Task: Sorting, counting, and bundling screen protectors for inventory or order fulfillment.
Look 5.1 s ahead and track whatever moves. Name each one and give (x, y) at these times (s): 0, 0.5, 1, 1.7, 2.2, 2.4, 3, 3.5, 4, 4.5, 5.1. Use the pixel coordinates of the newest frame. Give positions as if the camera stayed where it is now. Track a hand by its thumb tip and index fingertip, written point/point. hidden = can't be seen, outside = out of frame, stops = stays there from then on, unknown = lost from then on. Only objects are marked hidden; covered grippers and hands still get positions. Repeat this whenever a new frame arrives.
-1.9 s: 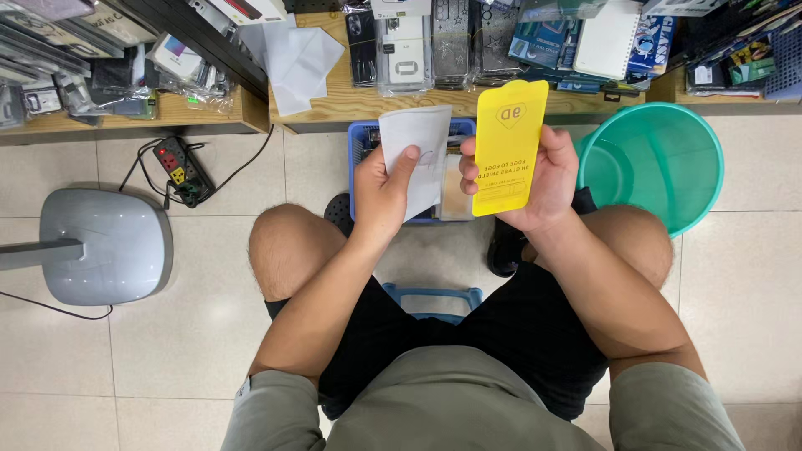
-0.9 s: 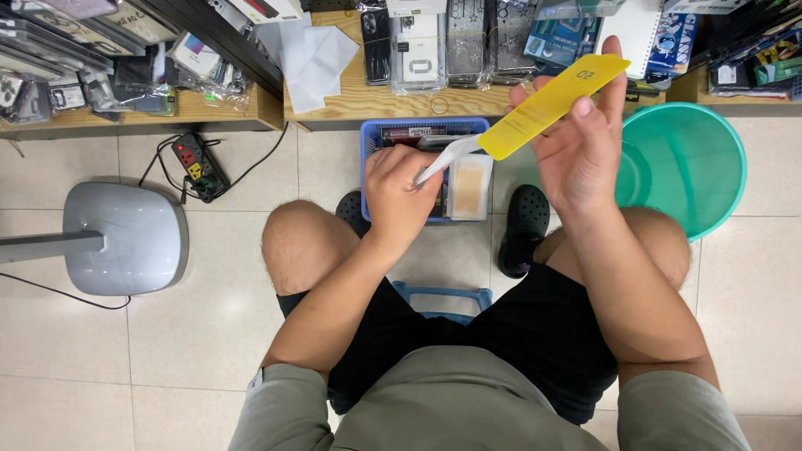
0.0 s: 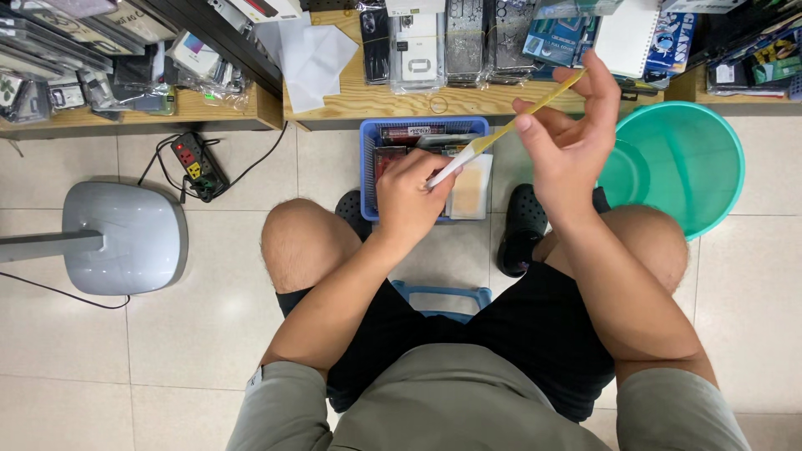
yellow screen protector: (526, 114) (461, 153) hidden hidden hidden hidden hidden hidden hidden hidden hidden
white paper sleeve with red writing: (454, 164) (453, 181) (440, 201) (374, 168) (371, 153) (368, 151) (360, 172) (383, 169) (375, 172) (383, 168) (368, 157)
stack of sleeved screen protectors: (470, 189) (470, 189) (470, 189) (470, 189) (469, 174) (476, 177) (473, 185) (484, 173) (458, 181) (450, 177) (446, 128)
left hand: (456, 167)/(453, 167) (460, 163)/(457, 174) (448, 170)/(445, 180) (353, 136)/(366, 144) (349, 124)/(362, 132) (348, 121)/(360, 130) (340, 143)/(352, 152) (367, 141)/(361, 171) (360, 149)/(369, 167) (369, 146)/(377, 164) (349, 137)/(359, 152)
right hand: (521, 116)/(588, 61) (482, 141)/(474, 116) (446, 185)/(445, 152) (475, 161)/(498, 143) (451, 196)/(494, 171) (456, 192)/(503, 170) (463, 188)/(486, 189) (470, 178)/(481, 177) (444, 193)/(470, 187) (439, 192)/(462, 188) (438, 132)/(443, 125)

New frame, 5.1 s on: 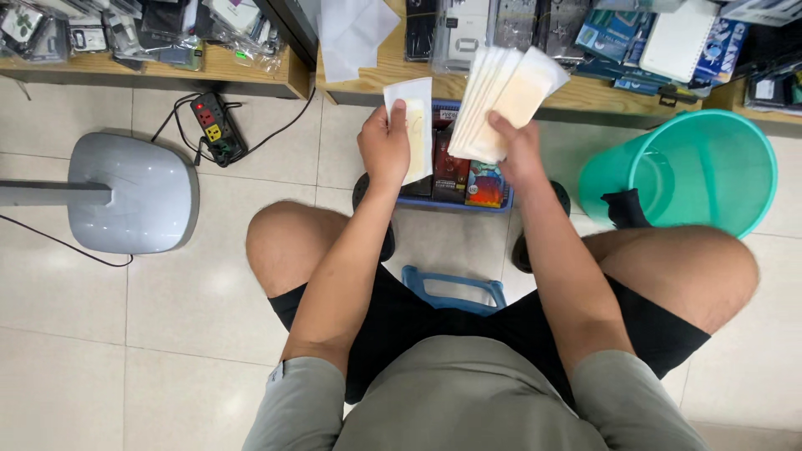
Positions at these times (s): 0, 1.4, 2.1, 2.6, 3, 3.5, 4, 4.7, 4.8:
stack of sleeved screen protectors: (505, 104) (507, 103) (539, 87) (510, 93) (501, 112) (512, 107) (521, 110) stops
left hand: (397, 106)/(403, 123) (497, 101)/outside (549, 147)/(501, 22) (514, 126)/(496, 88) (500, 142)/(488, 93) (508, 139)/(484, 97) (489, 140)/(480, 106) (498, 132)/(483, 103) (487, 140)/(475, 112)
right hand: (488, 110)/(492, 104) (504, 135)/(493, 102) (546, 79)/(501, 81) (525, 126)/(516, 133) (576, 107)/(583, 95) (540, 126)/(544, 110) (551, 125)/(566, 89) (553, 116)/(551, 100) (566, 109)/(562, 95)

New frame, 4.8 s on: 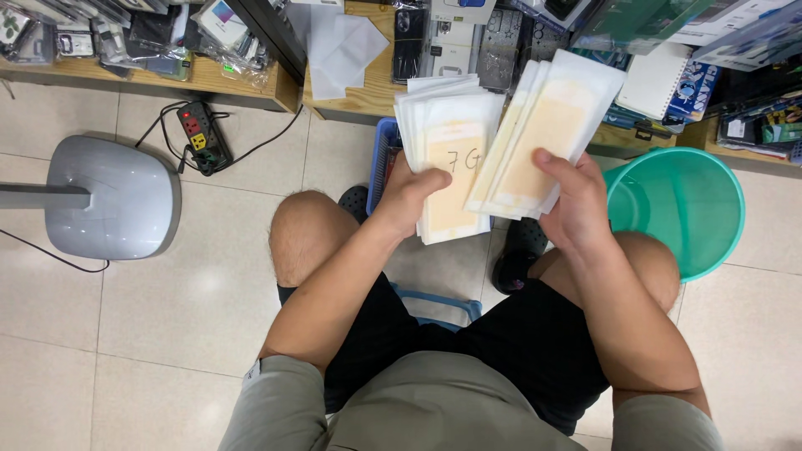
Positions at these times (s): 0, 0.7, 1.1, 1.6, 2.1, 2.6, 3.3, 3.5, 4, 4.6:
stack of sleeved screen protectors: (495, 150) (507, 154) (487, 162) (493, 153) (505, 149) (486, 158) (493, 155) (516, 143) (489, 155) (487, 154)
left hand: (458, 175)/(448, 146) (465, 175)/(453, 149) (477, 175)/(467, 144) (463, 169)/(450, 145) (453, 171)/(447, 147) (478, 167)/(464, 135) (474, 167)/(462, 139) (453, 158)/(450, 137) (473, 164)/(460, 134) (469, 161)/(459, 132)
right hand: (534, 149)/(533, 134) (545, 154)/(546, 141) (495, 176)/(501, 162) (520, 154)/(525, 142) (549, 143)/(557, 128) (498, 169)/(500, 154) (522, 153)/(524, 139) (568, 131)/(566, 122) (509, 157)/(514, 144) (512, 161)/(531, 141)

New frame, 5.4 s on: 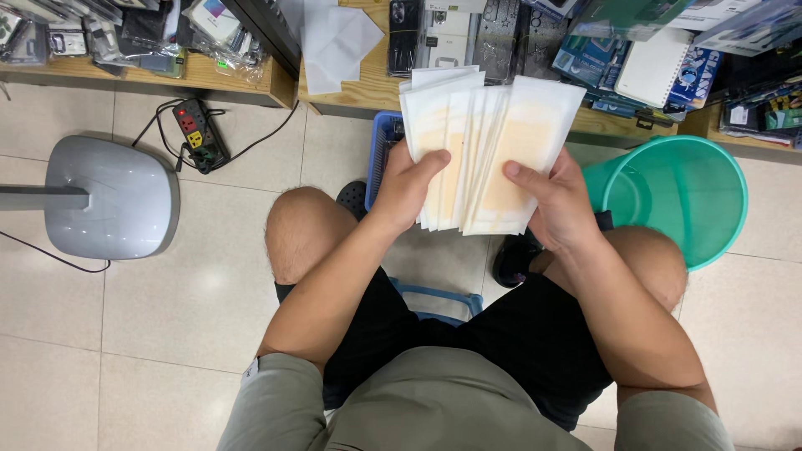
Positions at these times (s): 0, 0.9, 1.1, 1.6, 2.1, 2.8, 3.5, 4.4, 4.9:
stack of sleeved screen protectors: (485, 150) (483, 144) (495, 133) (492, 143) (511, 128) (507, 133) (499, 146) (334, 235) (317, 245)
left hand: (450, 148)/(454, 134) (459, 143)/(443, 121) (438, 138)/(439, 127) (457, 150)/(449, 126) (426, 130)/(437, 131) (435, 126)/(447, 137) (447, 131)/(456, 143) (366, 271)/(277, 223) (369, 241)/(244, 231)
right hand: (505, 158)/(518, 133) (505, 153)/(508, 135) (534, 138)/(536, 120) (521, 151)/(523, 129) (544, 139)/(547, 116) (535, 144)/(535, 121) (504, 155)/(502, 128) (330, 260)/(344, 201) (357, 249)/(350, 236)

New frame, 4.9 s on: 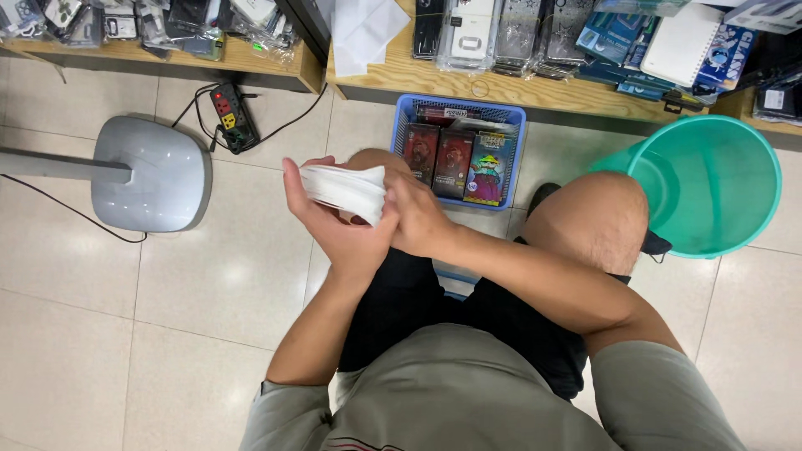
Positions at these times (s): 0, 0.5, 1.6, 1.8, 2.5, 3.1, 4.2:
stack of sleeved screen protectors: (345, 192) (505, 82) (377, 33) (399, 35) (503, 111) (496, 122) (506, 140)
rubber band: (480, 88) hidden hidden hidden hidden (543, 101) (563, 116)
left hand: (393, 191)/(281, 165) (509, 88)/(509, 72) outside (385, 2)/outside (505, 99)/(506, 95) (498, 109)/(496, 102) (505, 143)/(509, 130)
right hand: (381, 200)/(375, 189) (495, 105)/(515, 67) (428, 168)/(431, 168) (455, 104)/(454, 105) (532, 105)/(535, 105) (527, 110)/(530, 110) (531, 98)/(550, 113)

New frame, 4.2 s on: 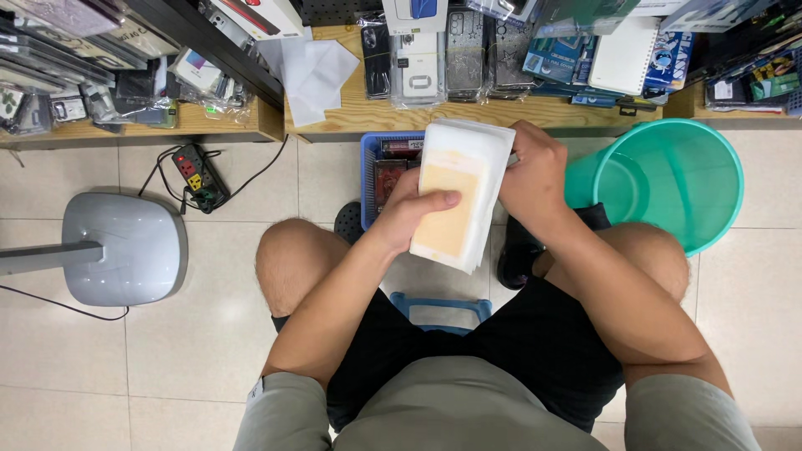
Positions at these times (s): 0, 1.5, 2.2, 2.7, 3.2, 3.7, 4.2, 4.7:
stack of sleeved screen protectors: (459, 194) (432, 156) (438, 157) (481, 128) (447, 140) (429, 140) (417, 144) (437, 138)
rubber band: (511, 160) (424, 154) (434, 153) (474, 129) (442, 152) (432, 154) (424, 150) (434, 144)
left hand: (457, 200)/(461, 182) (443, 155)/(424, 136) (447, 157)/(412, 105) (460, 186)/(433, 130) (418, 149)/(426, 143) (419, 153)/(412, 141) (404, 149)/(412, 146) (443, 147)/(430, 140)
right hand: (477, 146)/(498, 158) (466, 175)/(457, 166) (444, 164)/(451, 144) (496, 121)/(490, 123) (451, 155)/(452, 143) (441, 154)/(445, 154) (552, 66)/(562, 57) (569, 89)/(577, 61)

